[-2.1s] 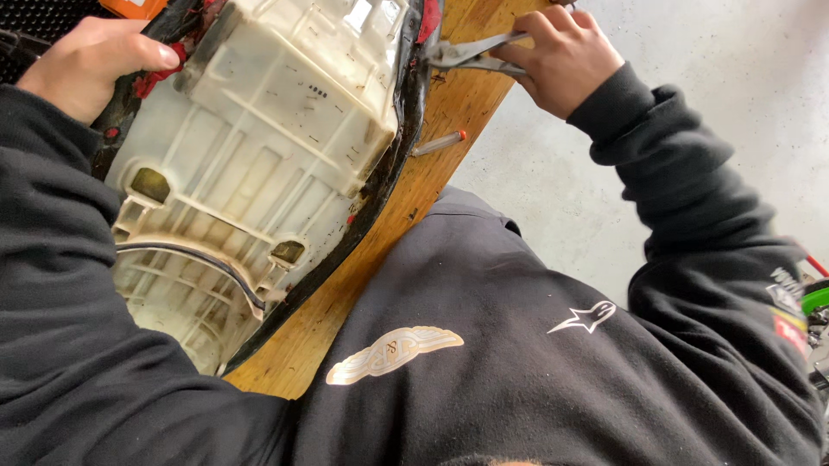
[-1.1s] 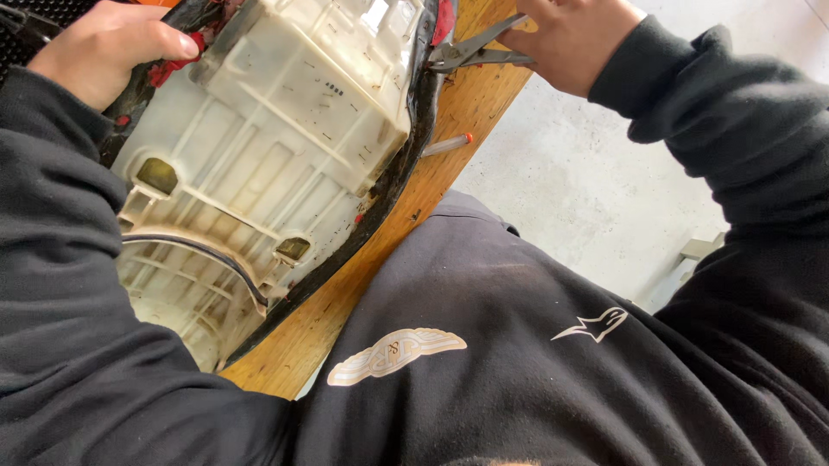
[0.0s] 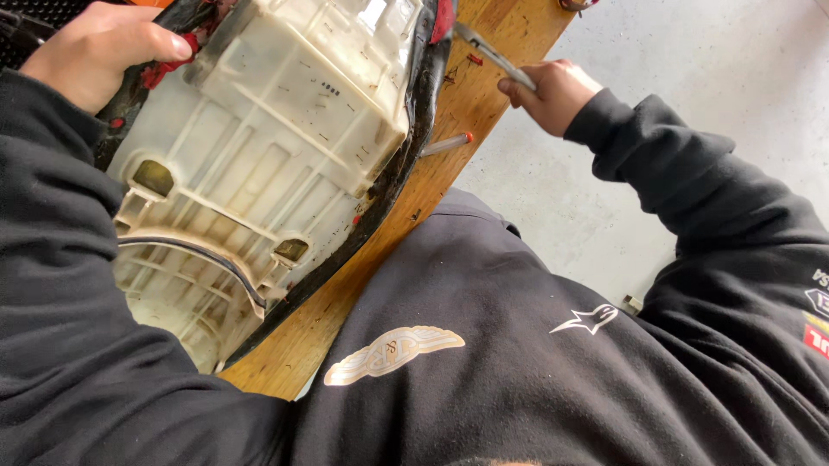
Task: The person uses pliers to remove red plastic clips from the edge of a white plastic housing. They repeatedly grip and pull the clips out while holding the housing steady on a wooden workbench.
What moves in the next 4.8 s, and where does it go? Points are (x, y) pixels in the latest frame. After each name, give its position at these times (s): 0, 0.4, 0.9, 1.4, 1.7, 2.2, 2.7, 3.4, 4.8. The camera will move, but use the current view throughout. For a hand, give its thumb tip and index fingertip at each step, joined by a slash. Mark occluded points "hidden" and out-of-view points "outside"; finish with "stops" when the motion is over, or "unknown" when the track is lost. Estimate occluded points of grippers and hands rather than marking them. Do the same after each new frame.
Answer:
metal pliers: (497, 60) (510, 28) (471, 55) (467, 66) (483, 70) (491, 44) (475, 46) (485, 46) (489, 11)
left hand: (183, 44)/outside (183, 46)/(220, 22) (185, 51)/(216, 32) (184, 49)/(220, 25) (183, 47)/(219, 11) (184, 46)/(220, 22) (186, 48)/(185, 60) (182, 45)/(214, 21) (190, 47)/(164, 67)
right hand: (504, 82)/(522, 103) (534, 48)/(529, 24) (535, 32)/(501, 31) (494, 77)/(520, 65) (493, 94)/(507, 109) (522, 56)/(515, 35) (509, 52)/(514, 42) (491, 77)/(495, 104) (483, 63)/(480, 58)

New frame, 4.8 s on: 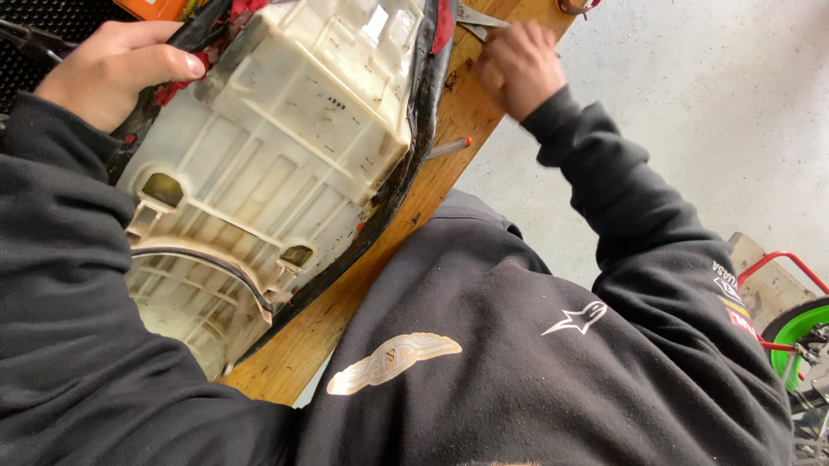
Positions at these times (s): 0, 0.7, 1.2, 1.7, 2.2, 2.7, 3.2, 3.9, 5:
small clear screwdriver with red cap: (447, 149) (504, 71) (470, 45) (462, 48) (464, 58) (467, 42) (458, 44) (466, 64) (462, 47)
left hand: (196, 61)/(170, 81) (193, 63)/(196, 78) (197, 68)/(185, 83) (196, 66)/(180, 83) (190, 65)/(187, 83) (189, 62)/(172, 83) (191, 66)/(174, 86) (190, 68)/(177, 81) (189, 60)/(159, 82)
right hand: (484, 69)/(480, 64) (517, 83)/(507, 68) (497, 52)/(471, 42) (490, 57)/(467, 46) (485, 68)/(461, 54) (492, 57)/(467, 42) (491, 50)/(460, 39) (474, 67)/(459, 62) (485, 63)/(463, 50)

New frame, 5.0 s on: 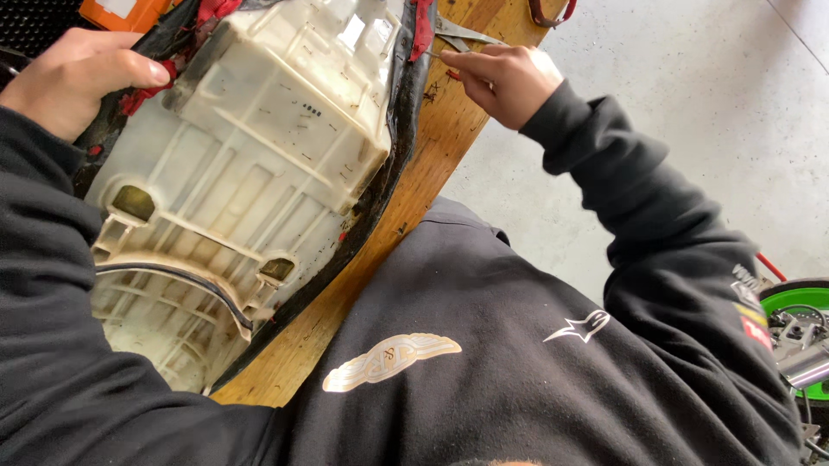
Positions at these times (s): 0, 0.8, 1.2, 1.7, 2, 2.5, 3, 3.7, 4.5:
metal pliers: (471, 39) (471, 39) (471, 39) (471, 39) (471, 39) (471, 39) (471, 39) (469, 36) (464, 56)
small clear screwdriver with red cap: (443, 57) (437, 58) (431, 59) (433, 80) (434, 82) (439, 77) (472, 109) (450, 114) (450, 114)
left hand: (164, 71)/(133, 94) (168, 76)/(147, 94) (168, 76)/(162, 93) (170, 79)/(144, 97) (168, 78)/(139, 95) (168, 79)/(142, 52) (164, 70)/(130, 89) (163, 73)/(170, 54) (164, 72)/(173, 63)
right hand: (465, 71)/(444, 59) (468, 58)/(443, 56) (460, 67)/(435, 56) (443, 96)/(432, 82) (439, 97)/(428, 83) (449, 87)/(433, 75) (467, 102)/(459, 98) (477, 68)/(494, 54) (486, 76)/(483, 59)

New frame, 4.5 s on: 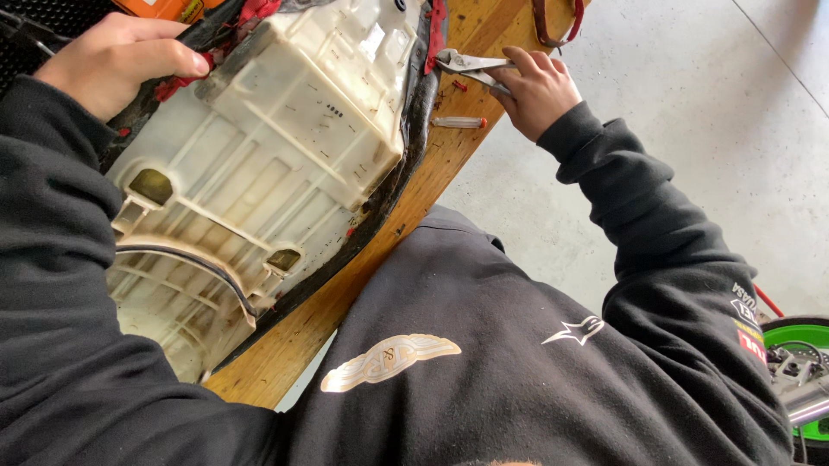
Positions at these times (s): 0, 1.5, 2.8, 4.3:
left hand: (198, 61)/(201, 51) (197, 56)/(203, 59) (193, 54)/(226, 30) (202, 49)/(193, 57)

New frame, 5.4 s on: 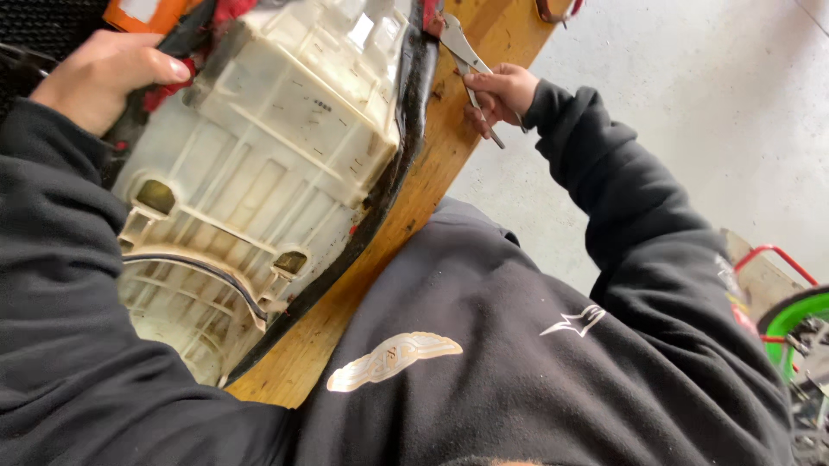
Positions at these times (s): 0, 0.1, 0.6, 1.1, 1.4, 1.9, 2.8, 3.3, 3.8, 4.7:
metal pliers: (474, 71) (474, 70) (481, 37) (497, 27) (493, 54) (491, 51) (477, 45) (476, 64) (478, 49) (504, 1)
left hand: (184, 69)/(154, 87) (188, 69)/(170, 84) (184, 66)/(160, 84) (188, 68)/(153, 88) (187, 68)/(163, 87) (187, 70)/(167, 92) (189, 71)/(159, 92) (189, 69)/(156, 87) (188, 66)/(175, 89) (221, 21)/(204, 31)
right hand: (466, 81)/(494, 109) (466, 80)/(493, 110) (479, 55)/(487, 78) (512, 39)/(515, 31) (505, 72)/(505, 52) (521, 66)/(509, 47) (478, 61)/(511, 58) (460, 64)/(488, 104) (480, 65)/(491, 87) (517, 20)/outside

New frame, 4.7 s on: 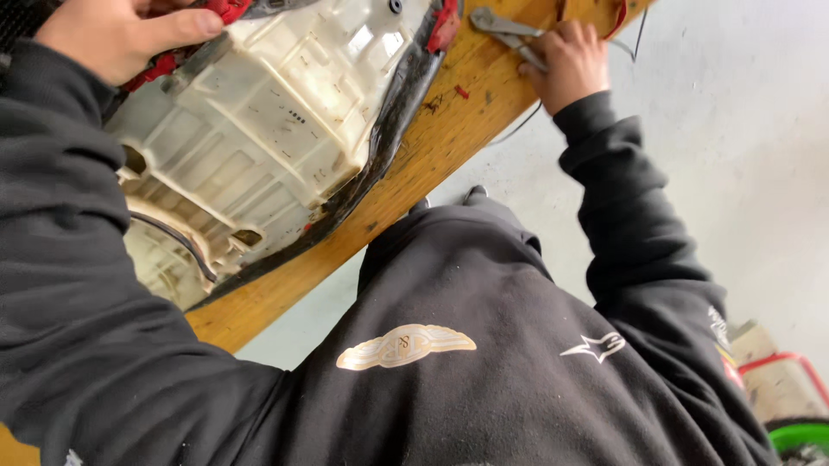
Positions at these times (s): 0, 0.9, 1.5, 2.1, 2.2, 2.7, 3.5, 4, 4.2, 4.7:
metal pliers: (521, 38) (519, 21) stops
small clear screwdriver with red cap: hidden hidden hidden (427, 119) (433, 127) (440, 110) (429, 81) (434, 95) (436, 99) (427, 80)
left hand: (214, 23)/(199, 23) (214, 20)/(204, 25) (215, 22)/(204, 46) (218, 23)/(214, 38) (224, 27)/(215, 38) (225, 26)/(212, 47) (224, 12)/(218, 38) (229, 18)/(233, 9) (230, 18)/(240, 24) (227, 14)/(191, 32)
right hand: (524, 65)/(539, 46) (399, 183)/(404, 156) (428, 144)/(431, 139) (450, 114)/(447, 114) (453, 123)/(448, 123) (443, 123)/(440, 107) (446, 103)/(431, 78) (445, 105)/(430, 95) (447, 112)/(428, 92) (446, 101)/(428, 81)

